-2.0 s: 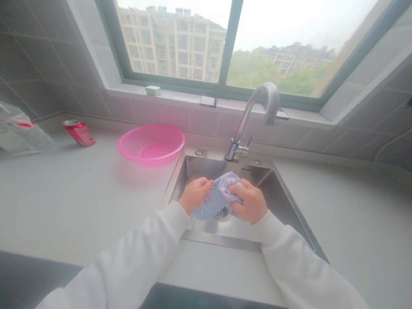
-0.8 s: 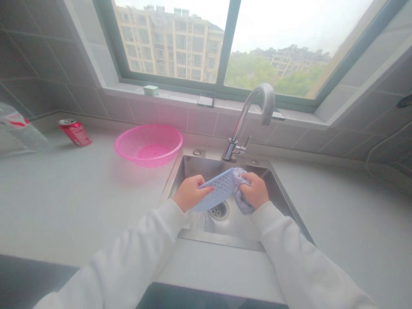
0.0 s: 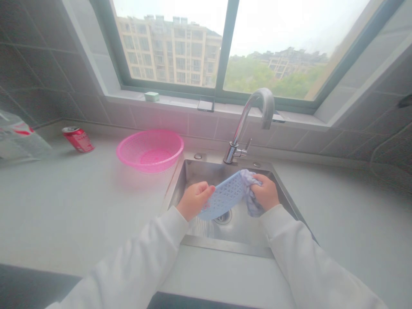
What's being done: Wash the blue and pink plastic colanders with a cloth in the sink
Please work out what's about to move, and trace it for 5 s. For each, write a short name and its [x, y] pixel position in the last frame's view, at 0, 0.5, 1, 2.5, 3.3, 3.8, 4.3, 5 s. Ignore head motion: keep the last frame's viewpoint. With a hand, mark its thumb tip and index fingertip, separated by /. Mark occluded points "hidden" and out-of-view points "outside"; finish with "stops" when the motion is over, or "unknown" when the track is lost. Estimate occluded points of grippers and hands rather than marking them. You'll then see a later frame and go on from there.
blue plastic colander: [223, 196] [213, 202] [212, 202] [211, 192] [214, 197] [215, 192] stops
pale lavender cloth: [252, 191] [232, 195] [229, 195] [237, 188] [237, 185] [236, 185] [242, 187] [240, 186]
left hand: [216, 185]/[205, 196] [217, 187]/[206, 196] [215, 188]/[205, 196] [205, 181]/[196, 191] [203, 179]/[192, 191] [206, 181]/[195, 193] [209, 185]/[197, 194] [212, 181]/[200, 193]
right hand: [251, 182]/[247, 180] [236, 199]/[229, 195] [233, 205]/[225, 203] [240, 190]/[234, 184] [239, 196]/[234, 193] [238, 195]/[233, 191] [244, 192]/[239, 186] [244, 189]/[239, 184]

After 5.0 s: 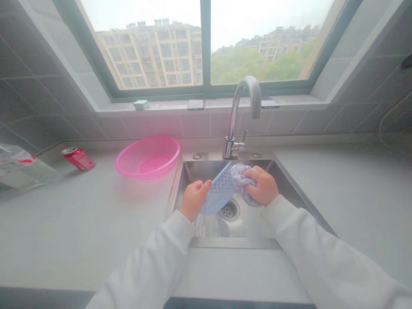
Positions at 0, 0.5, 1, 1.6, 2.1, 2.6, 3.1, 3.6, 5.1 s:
pale lavender cloth: [242, 180] [224, 194] [254, 181] [238, 185] [252, 180] [245, 180] [248, 181] stops
right hand: [247, 183]/[240, 178] [229, 202]/[222, 200] [256, 174]/[251, 169] [242, 189]/[235, 185] [256, 176]/[252, 170] [249, 182]/[244, 178] stops

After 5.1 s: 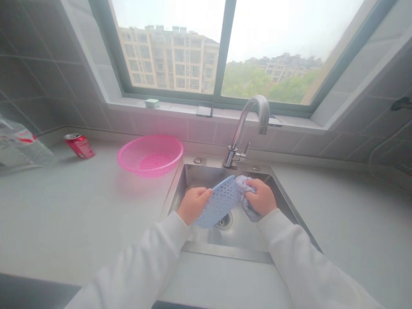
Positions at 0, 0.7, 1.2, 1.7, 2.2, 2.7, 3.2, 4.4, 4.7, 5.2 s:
blue plastic colander: [218, 203] [211, 209] [216, 206] [218, 206] [217, 204] [218, 205] [219, 205] [218, 204] [212, 207] [214, 205]
pale lavender cloth: [247, 194] [225, 202] [238, 194] [240, 197] [241, 195] [243, 195] [243, 198] [242, 197] [229, 200] [232, 199]
right hand: [247, 192]/[242, 186] [230, 211]/[224, 208] [240, 198]/[234, 192] [242, 197]/[236, 190] [243, 195]/[237, 189] [245, 194]/[239, 188] [243, 192]/[238, 187] [242, 193]/[237, 188] [232, 206]/[226, 200] [235, 203]/[228, 198]

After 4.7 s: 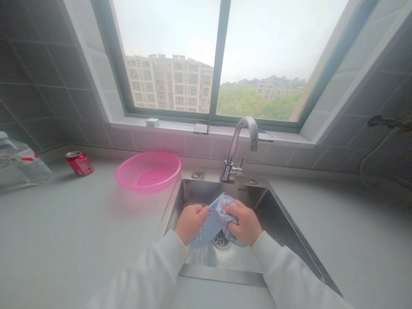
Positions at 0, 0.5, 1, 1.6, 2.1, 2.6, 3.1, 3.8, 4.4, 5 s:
pale lavender cloth: [227, 215] [230, 214] [230, 213] [230, 213] [230, 214] [237, 212] [237, 211] [249, 211] [231, 214] [231, 213]
left hand: [208, 207]/[203, 220] [209, 208]/[202, 221] [210, 207]/[201, 221] [212, 207]/[206, 221] [213, 207]/[204, 222] [212, 207]/[207, 221] [212, 209]/[206, 223] [211, 207]/[210, 212] [212, 210]/[213, 216] [210, 211]/[208, 214]
right hand: [231, 221]/[223, 216] [233, 219]/[226, 213] [234, 217]/[227, 212] [235, 216]/[228, 211] [235, 216]/[228, 211] [241, 211]/[233, 204] [238, 213]/[232, 208] [252, 204]/[248, 199] [235, 214]/[229, 212] [236, 216]/[229, 212]

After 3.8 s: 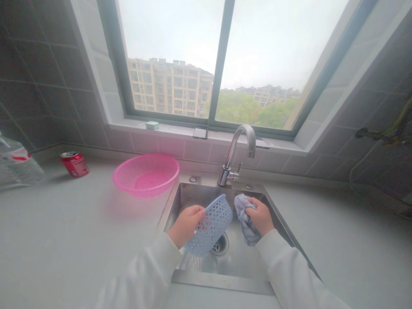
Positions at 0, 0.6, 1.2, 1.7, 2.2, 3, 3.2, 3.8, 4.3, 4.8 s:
blue plastic colander: [211, 226] [209, 231] [208, 225] [208, 220] [204, 231] [209, 236] [208, 235] [205, 230] [209, 227] [212, 227]
pale lavender cloth: [245, 216] [228, 218] [228, 218] [233, 213] [221, 224] [231, 217] [228, 217] [226, 218] [227, 216] [230, 216]
left hand: [209, 211]/[207, 216] [210, 214]/[210, 221] [207, 215]/[206, 218] [215, 221]/[212, 205] [208, 214]/[205, 217] [209, 218]/[209, 223] [208, 215]/[211, 222] [202, 211]/[206, 217] [207, 214]/[209, 218] [209, 216]/[208, 224]
right hand: [248, 209]/[244, 203] [232, 219]/[226, 216] [232, 221]/[226, 216] [235, 215]/[229, 211] [228, 227]/[221, 224] [236, 218]/[230, 213] [233, 220]/[227, 217] [231, 225]/[223, 220] [230, 224]/[223, 217] [234, 220]/[228, 212]

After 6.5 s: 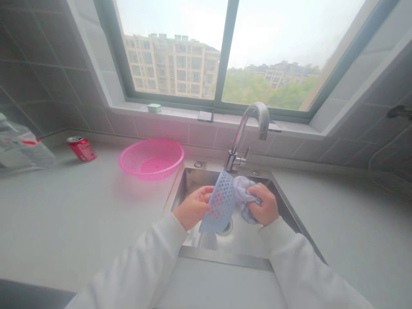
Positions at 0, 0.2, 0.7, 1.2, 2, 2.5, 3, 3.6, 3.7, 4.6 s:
blue plastic colander: [220, 202] [212, 199] [214, 205] [211, 215] [209, 224] [212, 225] [212, 221] [213, 209] [215, 210] [213, 207]
pale lavender cloth: [245, 195] [234, 203] [227, 211] [228, 208] [228, 207] [234, 204] [228, 208] [228, 208] [236, 203] [226, 212]
left hand: [216, 210]/[218, 190] [219, 217]/[227, 192] [222, 207]/[228, 202] [214, 224]/[233, 204] [219, 212]/[221, 209] [223, 216]/[228, 207] [218, 221]/[227, 201] [216, 218]/[226, 199] stops
right hand: [249, 201]/[244, 196] [240, 210]/[235, 207] [234, 216]/[228, 214] [235, 214]/[228, 211] [234, 213]/[227, 209] [240, 211]/[233, 208] [235, 216]/[230, 216] [235, 216]/[229, 214] [241, 206]/[235, 203] [232, 219]/[226, 218]

